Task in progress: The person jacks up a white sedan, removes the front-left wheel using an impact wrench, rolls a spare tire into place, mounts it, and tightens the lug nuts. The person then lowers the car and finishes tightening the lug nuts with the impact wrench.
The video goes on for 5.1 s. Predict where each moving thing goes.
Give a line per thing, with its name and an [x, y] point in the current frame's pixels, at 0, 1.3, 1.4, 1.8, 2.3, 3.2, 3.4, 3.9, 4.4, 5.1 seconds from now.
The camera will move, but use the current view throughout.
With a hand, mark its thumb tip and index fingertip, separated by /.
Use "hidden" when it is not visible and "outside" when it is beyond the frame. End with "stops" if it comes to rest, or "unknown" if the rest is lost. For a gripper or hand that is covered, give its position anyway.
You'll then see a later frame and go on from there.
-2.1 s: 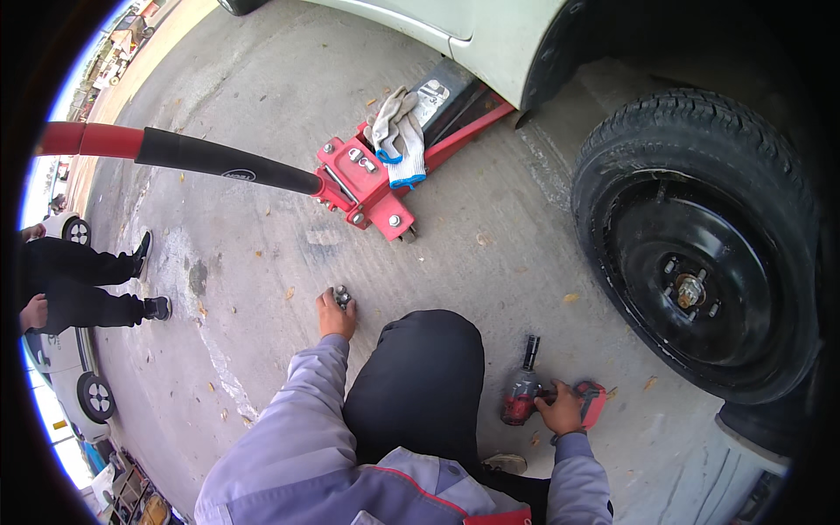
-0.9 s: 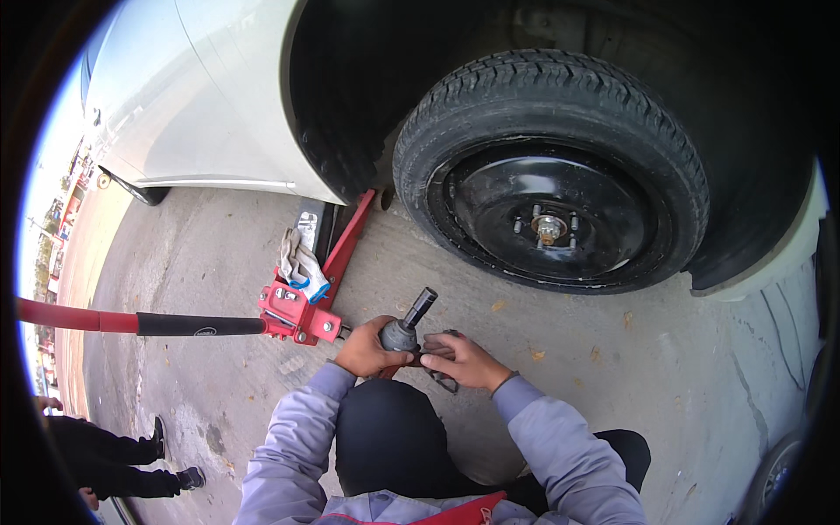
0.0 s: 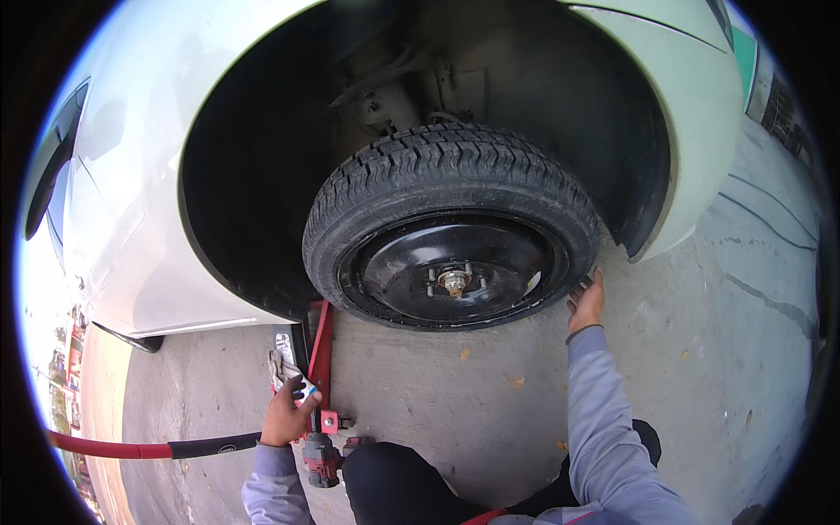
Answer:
black steel spare wheel: [451, 236] [450, 244] [457, 257] [143, 201] outside hidden hidden hidden hidden hidden
left hand: [316, 398]/[296, 381] [517, 468]/[497, 427] [564, 486]/[530, 441] outside/[518, 489] outside outside outside outside outside [775, 382]/[750, 382]
right hand: [596, 269]/[579, 273] [629, 423]/[586, 420] [623, 429]/[580, 430] [655, 489]/[595, 488] outside outside outside [709, 400]/[714, 373] unknown

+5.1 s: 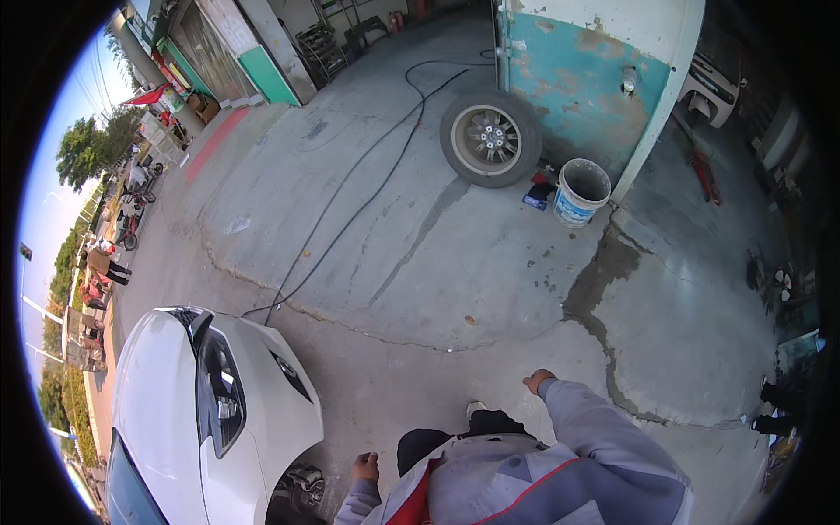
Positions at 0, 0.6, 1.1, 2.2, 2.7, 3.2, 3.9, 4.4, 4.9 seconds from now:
silver alloy wheel with tire: [490, 138] [490, 138] [490, 138] [492, 135] [489, 144] [473, 156] [463, 197] [457, 247] [450, 302]
left hand: [376, 455]/[375, 457] [376, 350]/[368, 355] [426, 169]/[421, 173] [471, 95]/[471, 93] [477, 106]/[483, 102] [447, 139]/[468, 128] [473, 158]/[489, 156] [459, 235]/[486, 238] [448, 257]/[474, 274]
right hand: [521, 380]/[532, 381] [543, 328]/[551, 338] [517, 252]/[521, 265] [493, 99]/[510, 104] [474, 114]/[493, 120] [469, 126]/[482, 138] [450, 205]/[462, 225] [431, 209]/[416, 229] [434, 265]/[413, 276]

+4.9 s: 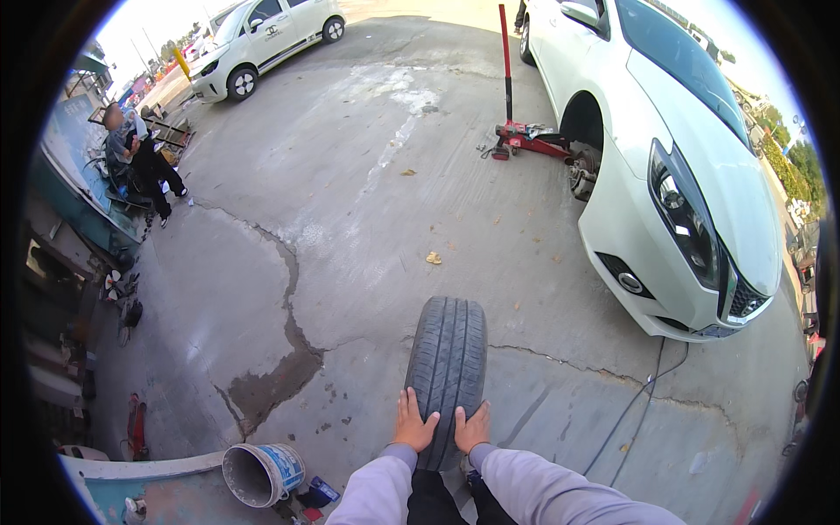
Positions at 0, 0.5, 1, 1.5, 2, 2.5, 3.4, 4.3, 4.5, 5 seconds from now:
silver alloy wheel with tire: [445, 378] [441, 325] [463, 286] [476, 241] [477, 194] [479, 176] [506, 155] [535, 133] [544, 126] [557, 125]
left hand: [437, 416]/[406, 390] [444, 392]/[406, 350] [468, 331]/[437, 284] [479, 190]/[468, 196] [446, 230]/[430, 226] [460, 164]/[445, 163] [472, 151]/[462, 157] [532, 116]/[520, 112] [550, 122]/[543, 110] [565, 125]/[559, 116]
right hand: [458, 411]/[487, 403] [469, 335]/[491, 337] [497, 276]/[512, 290] [481, 317]/[497, 330] [501, 196]/[516, 216] [498, 219]/[507, 237] [511, 164]/[513, 183] [523, 158]/[534, 177] [540, 155]/[552, 173] [561, 153]/[574, 165]

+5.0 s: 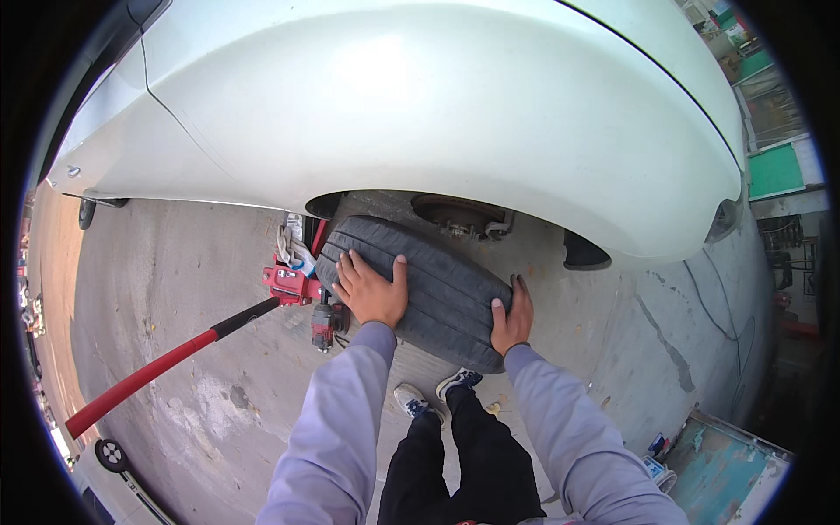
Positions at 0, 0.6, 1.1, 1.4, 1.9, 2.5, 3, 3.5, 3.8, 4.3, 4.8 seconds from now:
silver alloy wheel with tire: [417, 293] [466, 287] [443, 291] [425, 282] [410, 282] [417, 261] [463, 267] [477, 265] [459, 259] [449, 235] [453, 229]
left hand: [400, 260]/[348, 254] [442, 274]/[404, 250] [466, 306]/[431, 278] [477, 298]/[442, 270] [466, 310]/[432, 279] [459, 273]/[426, 241] [407, 317]/[401, 308] [414, 284]/[414, 274] [400, 281]/[403, 275] [401, 270]/[409, 256] [408, 261]/[422, 243]
right hand: [495, 302]/[517, 278] [478, 325]/[510, 297] [500, 335]/[528, 309] [510, 323]/[537, 299] [498, 333]/[528, 307] [500, 300]/[529, 273] [512, 258]/[537, 242] [506, 246]/[532, 230] [528, 338]/[517, 339] [466, 323]/[452, 311] [484, 303]/[475, 288]

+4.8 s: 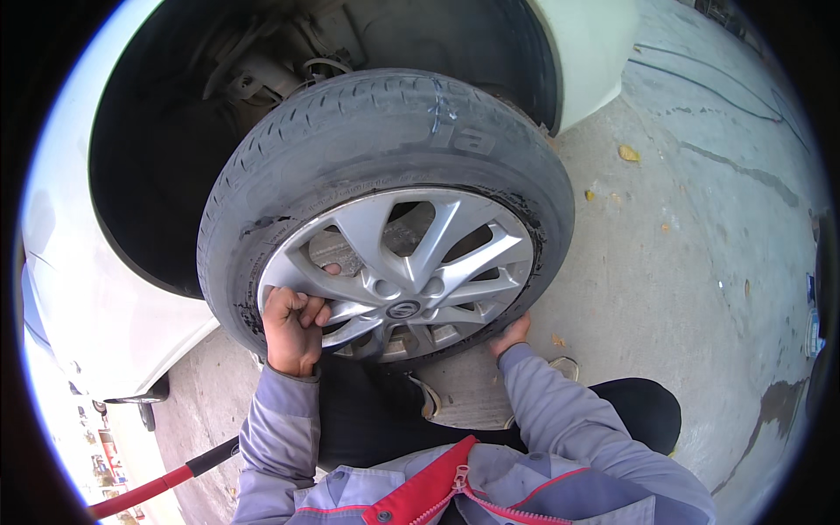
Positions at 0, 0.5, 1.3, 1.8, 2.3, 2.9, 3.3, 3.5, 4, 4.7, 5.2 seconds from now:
silver alloy wheel with tire: [386, 230] [380, 222] [386, 218] [408, 232] [407, 234] [405, 218] [405, 217] [398, 216] [381, 254] stops
left hand: [299, 296]/[312, 262] [306, 301]/[320, 268] [306, 319]/[303, 277] [310, 294]/[315, 286] [320, 313]/[319, 309] [321, 314]/[316, 303] [316, 316]/[311, 306] [316, 317]/[317, 313] [326, 450]/[328, 439] [375, 401]/[379, 396] [331, 438]/[332, 427]
right hand: [522, 301]/[499, 290] [529, 272]/[504, 260] [542, 260]/[519, 247] [564, 236]/[540, 224] [564, 251]/[540, 236] [558, 253]/[536, 236] [552, 253]/[530, 241] [554, 253]/[530, 244] [462, 316]/[456, 330] [475, 349]/[481, 352] [364, 374]/[372, 367]

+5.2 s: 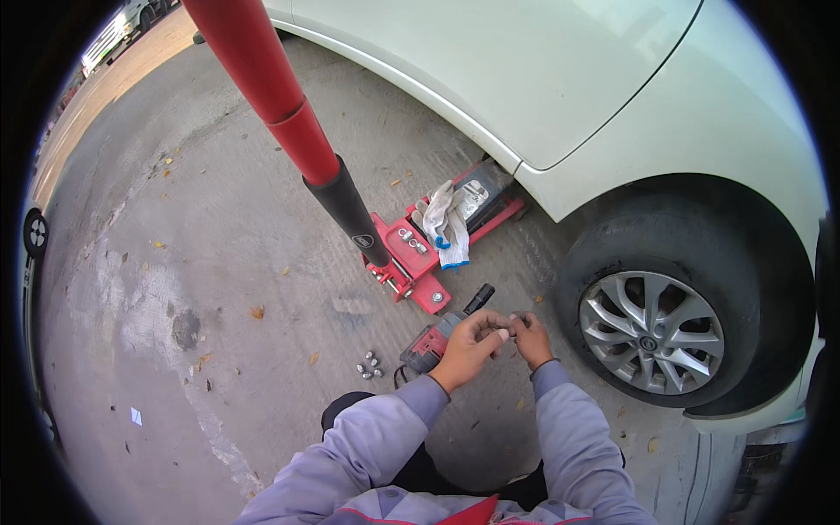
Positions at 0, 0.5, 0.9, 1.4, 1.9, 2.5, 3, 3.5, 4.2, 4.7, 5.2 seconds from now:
red and grey cordless impact wrench: [432, 344] [432, 344] [432, 344] [432, 344] [446, 342] [451, 337] [484, 379] [490, 391] [454, 389] [505, 432] [505, 432]
bunch of silver lug nuts: [369, 365] [369, 365] [369, 365] [373, 371] [353, 348] [438, 371] [497, 326] [512, 330] [499, 348] [540, 381] [536, 375]
left hand: [503, 333]/[506, 326] [342, 271]/[360, 271] [368, 356]/[353, 340] [387, 369]/[379, 360] [353, 329]/[361, 333] [438, 343]/[444, 344] [501, 317]/[501, 314] [519, 322]/[518, 318] [496, 333]/[494, 327] [550, 356]/[556, 350] [543, 349]/[545, 349]
right hand: [511, 317]/[511, 319] [499, 324]/[501, 323] [474, 385]/[481, 376] [475, 396]/[484, 388] [452, 369]/[467, 347] [445, 342]/[438, 341] [471, 397]/[480, 383] [479, 405]/[494, 387] [465, 404]/[472, 384] [548, 363]/[539, 353] [572, 341]/[573, 335]

